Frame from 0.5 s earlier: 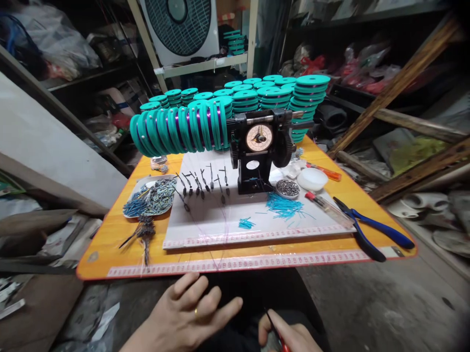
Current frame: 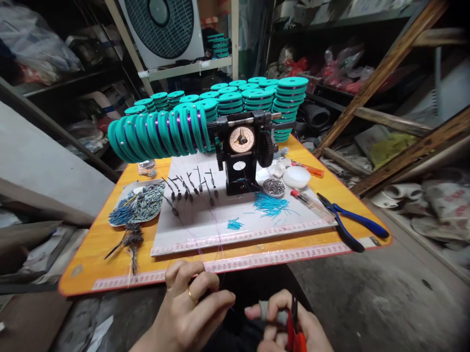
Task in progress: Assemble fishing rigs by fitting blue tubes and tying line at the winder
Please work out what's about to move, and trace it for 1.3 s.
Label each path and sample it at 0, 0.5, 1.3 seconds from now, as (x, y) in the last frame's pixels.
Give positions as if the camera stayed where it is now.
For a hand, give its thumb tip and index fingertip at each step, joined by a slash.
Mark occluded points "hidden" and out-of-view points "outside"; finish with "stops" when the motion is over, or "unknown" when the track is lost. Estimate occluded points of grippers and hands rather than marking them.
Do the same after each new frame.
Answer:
red-handled cutters: hidden (308, 327) (339, 294)
thin pink fishing line: (214, 266) (225, 269) (293, 260)
left hand: (225, 291)/(233, 297) (258, 315)/(285, 307) (282, 256)/(284, 261)

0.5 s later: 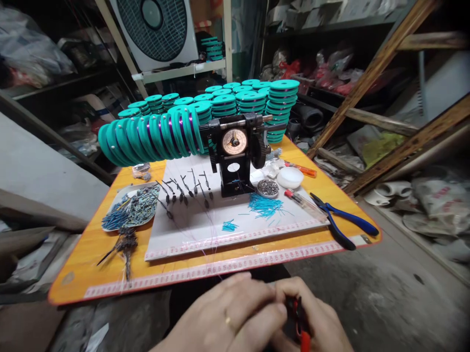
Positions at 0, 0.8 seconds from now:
red-handled cutters: (301, 328) (331, 293)
thin pink fishing line: (219, 272) (287, 260)
left hand: (250, 318)/(277, 309) (276, 258)/(278, 262)
right hand: (268, 310)/(279, 313) (307, 268)/(312, 264)

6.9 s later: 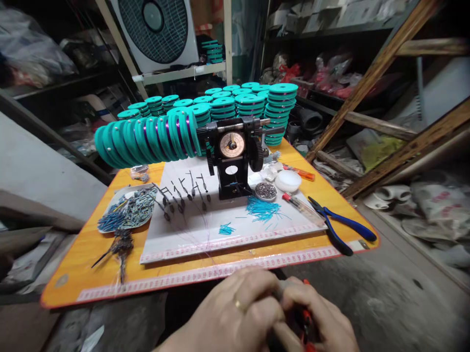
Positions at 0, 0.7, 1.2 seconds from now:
red-handled cutters: hidden (337, 306) (314, 307)
thin pink fishing line: (219, 271) (285, 264) (279, 262)
left hand: (261, 319)/(276, 317) (273, 262)/(274, 264) (276, 262)/(278, 263)

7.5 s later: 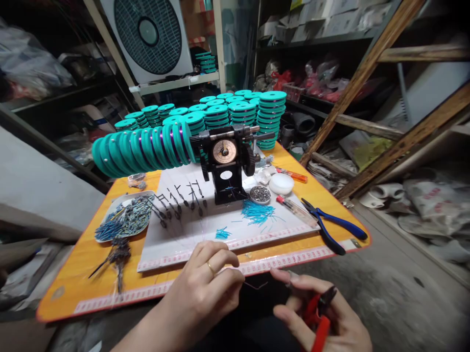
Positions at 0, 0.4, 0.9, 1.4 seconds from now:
red-handled cutters: (321, 318) (303, 307) (314, 288) (310, 305)
thin pink fishing line: (256, 286) (261, 278) (274, 265) (275, 265)
left hand: (234, 274)/(243, 280) (249, 281)/(260, 281) (264, 267)/(268, 267) (265, 264)/(269, 267)
right hand: (279, 302)/(292, 284) (272, 284)/(283, 284) (291, 269)/(296, 260) (304, 298)/(290, 278)

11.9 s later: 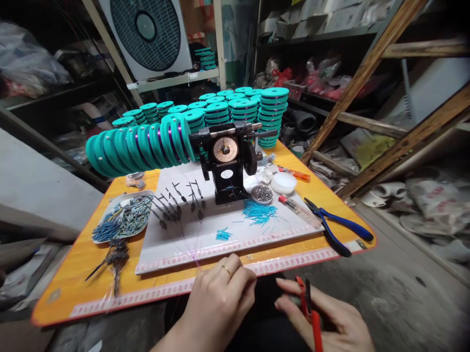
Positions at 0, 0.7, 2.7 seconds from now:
left hand: (248, 277)/(252, 281) (256, 271)/(260, 276) (267, 267)/(273, 273)
right hand: (274, 304)/(273, 285) (294, 299)/(288, 278) unknown

